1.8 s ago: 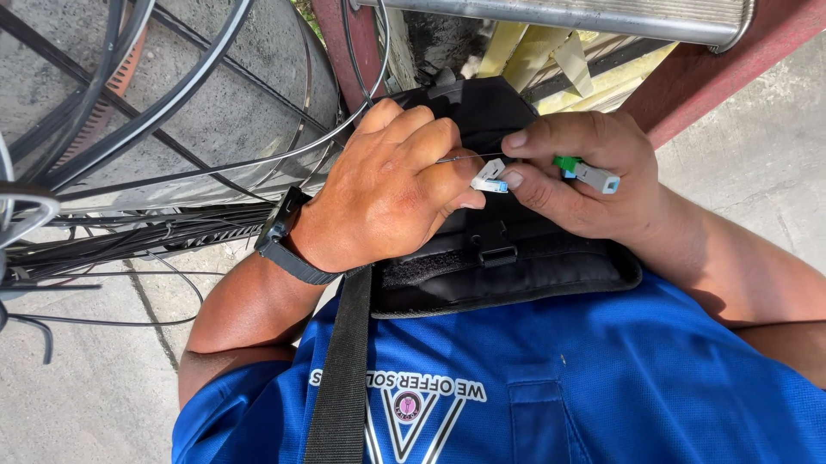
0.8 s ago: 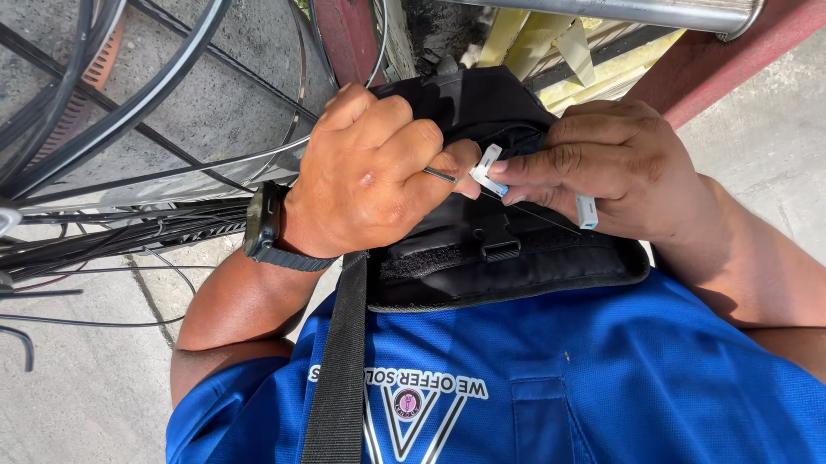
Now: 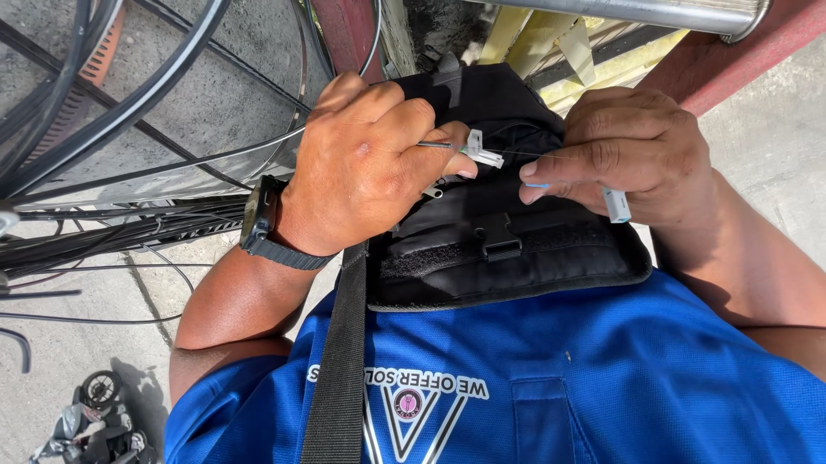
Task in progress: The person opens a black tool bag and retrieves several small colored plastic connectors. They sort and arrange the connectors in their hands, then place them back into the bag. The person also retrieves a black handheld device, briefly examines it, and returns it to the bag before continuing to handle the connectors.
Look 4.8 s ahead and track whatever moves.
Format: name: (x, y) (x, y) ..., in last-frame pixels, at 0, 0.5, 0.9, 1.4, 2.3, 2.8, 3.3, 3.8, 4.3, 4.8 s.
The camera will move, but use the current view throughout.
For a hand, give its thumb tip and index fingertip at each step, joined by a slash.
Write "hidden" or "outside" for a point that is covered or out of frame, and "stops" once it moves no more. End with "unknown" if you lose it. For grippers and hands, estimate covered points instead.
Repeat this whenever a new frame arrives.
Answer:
small blue plastic clip: (538, 186) (545, 167) (498, 132) (478, 111) (472, 152) (464, 189) (462, 157) (460, 120) stops
green and white fiber connector: (616, 204) (625, 176) (574, 104) (557, 88) (497, 127) (476, 140) (468, 143) (459, 147) (459, 147) (450, 145)
white hinged plastic holder: (480, 151) (460, 160) hidden hidden hidden hidden hidden hidden hidden hidden
long blue plastic pieces: hidden hidden hidden (562, 131) hidden hidden hidden hidden (487, 152) (477, 162)
thin black fiber cable: (436, 146) (451, 130) (447, 131) (417, 111) (450, 116) (456, 107) (460, 99) (435, 67) stops
left hand: (457, 176)/(448, 156) (464, 186)/(454, 137) (486, 164)/(511, 116) (467, 131)/(484, 99) (459, 162)/(478, 142) (455, 194)/(465, 185) (442, 143)/(457, 138) (439, 126)/(457, 117) (439, 126)/(445, 122) (436, 134)/(440, 122)
right hand: (518, 209)/(524, 179) (530, 188)/(537, 152) (510, 131)/(508, 116) (569, 93)/(495, 102) (492, 147)/(488, 133) (514, 159)/(467, 118) (464, 187)/(480, 166) (489, 182)/(455, 174) (483, 185)/(441, 125) (480, 198)/(428, 170)

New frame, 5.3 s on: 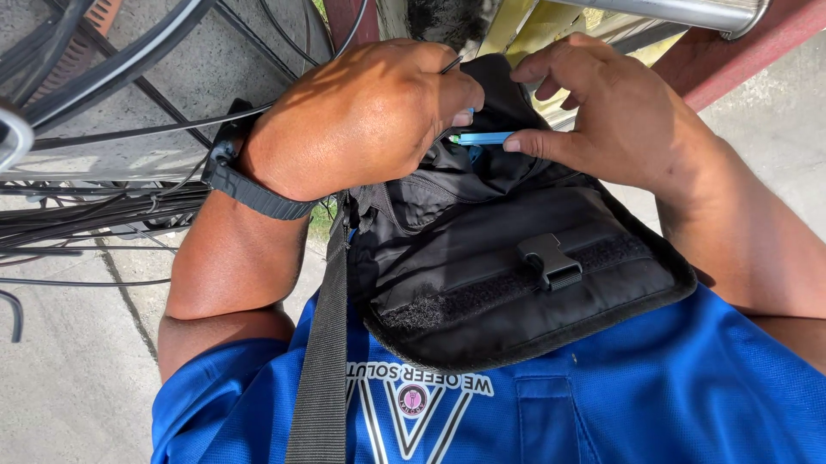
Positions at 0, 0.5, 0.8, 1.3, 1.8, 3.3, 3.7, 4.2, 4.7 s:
small blue plastic clip: (470, 111) (486, 157) (485, 143) (487, 142) hidden (492, 93) (487, 86) (482, 76) (471, 57)
green and white fiber connector: (456, 138) hidden hidden hidden hidden (519, 112) (519, 120) (497, 120) (506, 97)
long blue plastic pieces: (485, 138) (509, 135) (505, 135) (490, 144) (490, 151) stops
thin black fiber cable: (450, 66) (481, 114) (477, 102) (475, 98) (477, 106) (387, 44) (403, 81) (385, 40) (360, 24)
tiny metal clip: hidden hidden hidden hidden hidden (537, 88) (531, 108) (531, 123) (539, 92)
left hand: (452, 115)/(464, 108) (465, 169)/(492, 149) (458, 154)/(479, 137) (457, 144)/(480, 135) (454, 152)/(480, 138) (483, 85)/(502, 67) (471, 101)/(508, 103) (480, 79)/(490, 64) (481, 64)/(479, 54)
right hand: (512, 142)/(525, 77) (510, 106)/(514, 88) (528, 135)/(503, 120) (498, 153)/(498, 138) (506, 161)/(500, 136) (562, 96)/(542, 85) (536, 134)/(546, 101) (531, 144)/(544, 115) (537, 120)/(562, 87)

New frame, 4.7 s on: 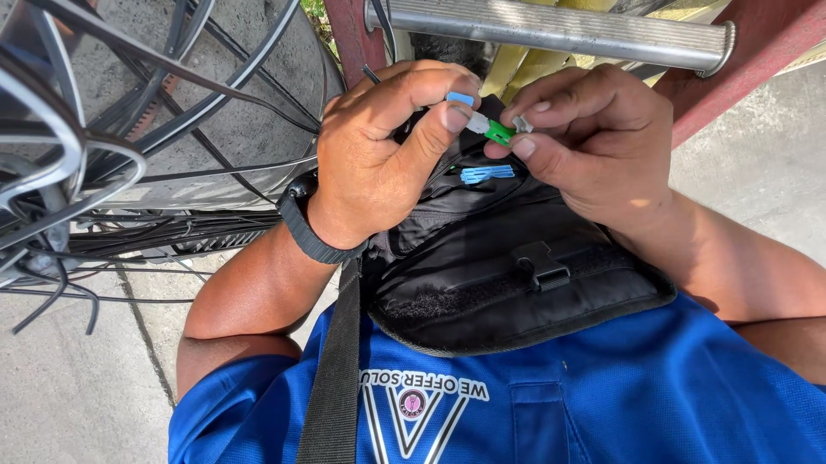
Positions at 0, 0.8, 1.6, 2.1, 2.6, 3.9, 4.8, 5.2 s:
small blue plastic clip: (461, 98) (484, 126) (477, 112) (484, 116) (482, 118) (489, 153) (495, 176) (497, 198)
green and white fiber connector: (492, 129) (484, 167) (485, 154) (488, 155) (486, 148) hidden hidden hidden
thin black fiber cable: (372, 75) (404, 92) (395, 87) (403, 90) (401, 101) (407, 151) (416, 155) (421, 163)
tiny metal clip: (521, 125) (496, 157) (507, 142) (495, 140) (496, 138) hidden hidden hidden
left hand: (468, 103)/(467, 96) (488, 136)/(487, 116) (477, 115)/(481, 109) (486, 124)/(487, 106) (480, 122)/(483, 104) (470, 150)/(485, 137) (489, 168)/(503, 159) (491, 192)/(512, 184)
right hand: (521, 148)/(540, 120) (510, 163)/(513, 145) (511, 148)/(508, 137) (518, 151)/(515, 130) (505, 149)/(511, 133) (502, 169)/(508, 150) (510, 181)/(490, 170) (513, 197)/(493, 194)

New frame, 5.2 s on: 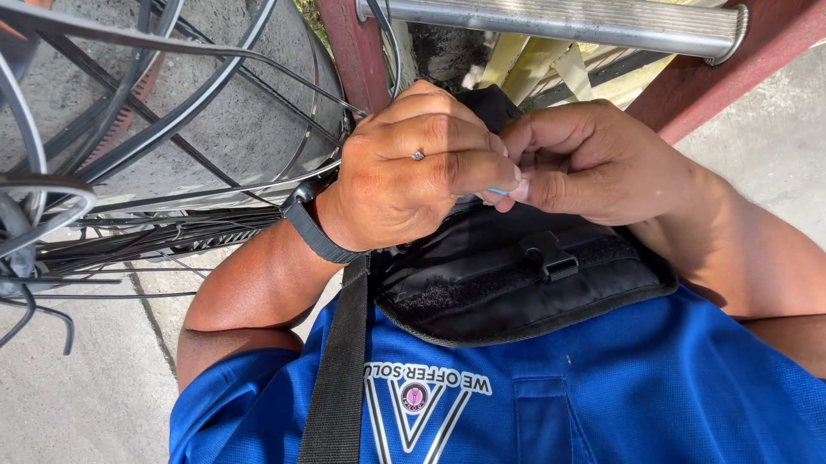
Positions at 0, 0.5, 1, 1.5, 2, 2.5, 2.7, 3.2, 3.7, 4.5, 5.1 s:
small blue plastic clip: (498, 192) (498, 144) (497, 143) (497, 159) (501, 171) (504, 180) (499, 180) (488, 181) (476, 182) (491, 112) (486, 107)
green and white fiber connector: hidden (501, 175) (490, 191) (479, 150) (493, 154) (484, 172) (473, 205) (438, 209) stops
thin black fiber cable: (418, 155) (420, 108) (423, 96) (400, 77) (467, 99) (497, 107) (494, 112) (483, 114) (472, 116) (470, 99) (454, 116)
left hand: (492, 185)/(514, 177) (487, 138)/(480, 138) (500, 158)/(511, 130) (483, 126)/(493, 85) (434, 150)/(477, 143) (448, 125)/(471, 116) (443, 131)/(467, 129) (440, 131)/(472, 126) (468, 124)/(475, 89) (451, 107)/(457, 80) (447, 129)/(443, 87)
right hand: (515, 189)/(494, 185) (530, 147)/(522, 76) (492, 164)/(504, 147) (510, 153)/(499, 147) (517, 171)/(504, 161) (509, 188)/(499, 173) (516, 210)/(496, 202) (485, 211)/(453, 204) (483, 196)/(476, 184) (501, 121)/(507, 105) (495, 122)/(484, 99)

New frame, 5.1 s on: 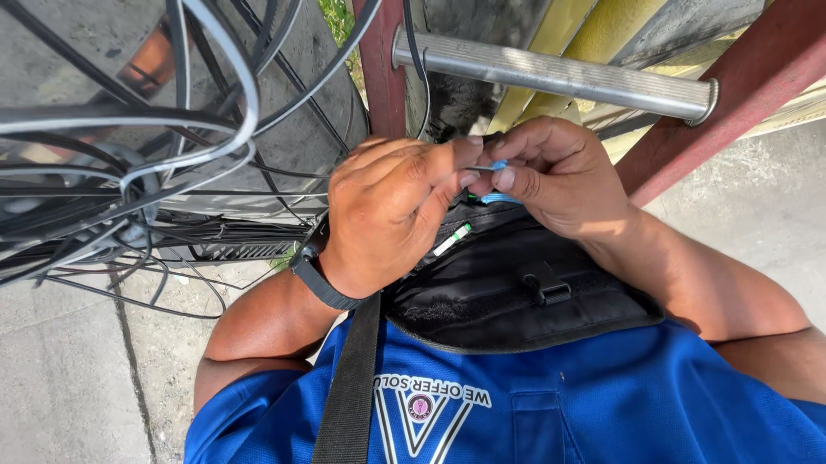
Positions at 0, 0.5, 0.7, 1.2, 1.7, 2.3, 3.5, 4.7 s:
small blue plastic clip: (498, 165) (495, 169) (495, 167) (479, 169) (484, 172) (488, 172) (484, 185) (489, 202)
thin black fiber cable: (478, 168) (472, 171) (474, 169) (460, 171) (463, 177) (467, 181) (470, 181) (471, 194)
left hand: (470, 178)/(472, 145) (468, 178)/(465, 165) (466, 181)/(470, 157) (473, 186)/(472, 156) (468, 182)/(473, 163) (467, 183)/(479, 160) (474, 189)/(479, 170) (472, 187)/(483, 183)
right hand: (505, 178)/(497, 158) (503, 180)/(501, 158) (505, 175)/(503, 156) (495, 182)/(495, 164) (499, 183)/(496, 161) (503, 179)/(508, 155) (503, 190)/(510, 135) (491, 189)/(534, 168)

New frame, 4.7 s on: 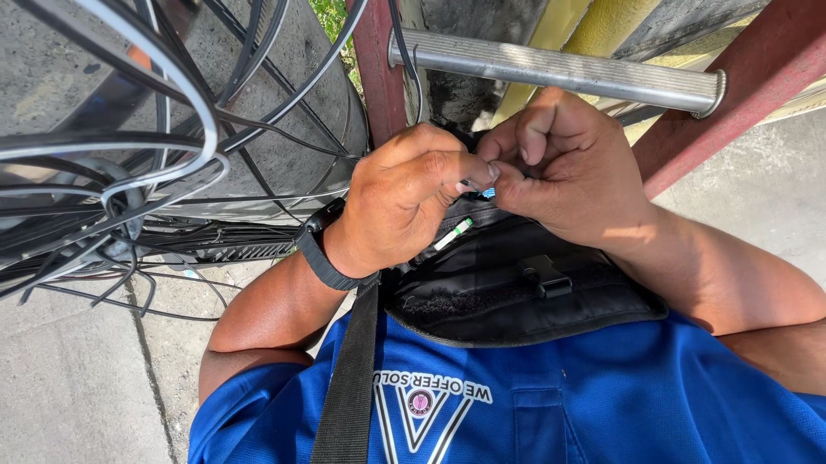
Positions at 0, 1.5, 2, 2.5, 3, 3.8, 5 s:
small blue plastic clip: (489, 192) (485, 136) (470, 153) (467, 200) (439, 170) (456, 186) (459, 184)
thin black fiber cable: (470, 184) (443, 138) (442, 123) hidden hidden hidden hidden
tiny metal clip: hidden hidden hidden hidden (511, 154) (475, 183) hidden
left hand: (471, 177)/(482, 173) (439, 154)/(449, 85) (466, 168)/(462, 146) (456, 203)/(473, 197) (438, 182)/(433, 155) (454, 184)/(448, 170) (454, 187)/(451, 179)
right hand: (492, 179)/(536, 156) (503, 146)/(500, 123) (480, 168)/(485, 145) (477, 187)/(466, 179) (517, 145)/(510, 120) (487, 187)/(481, 180) (471, 191)/(468, 183)

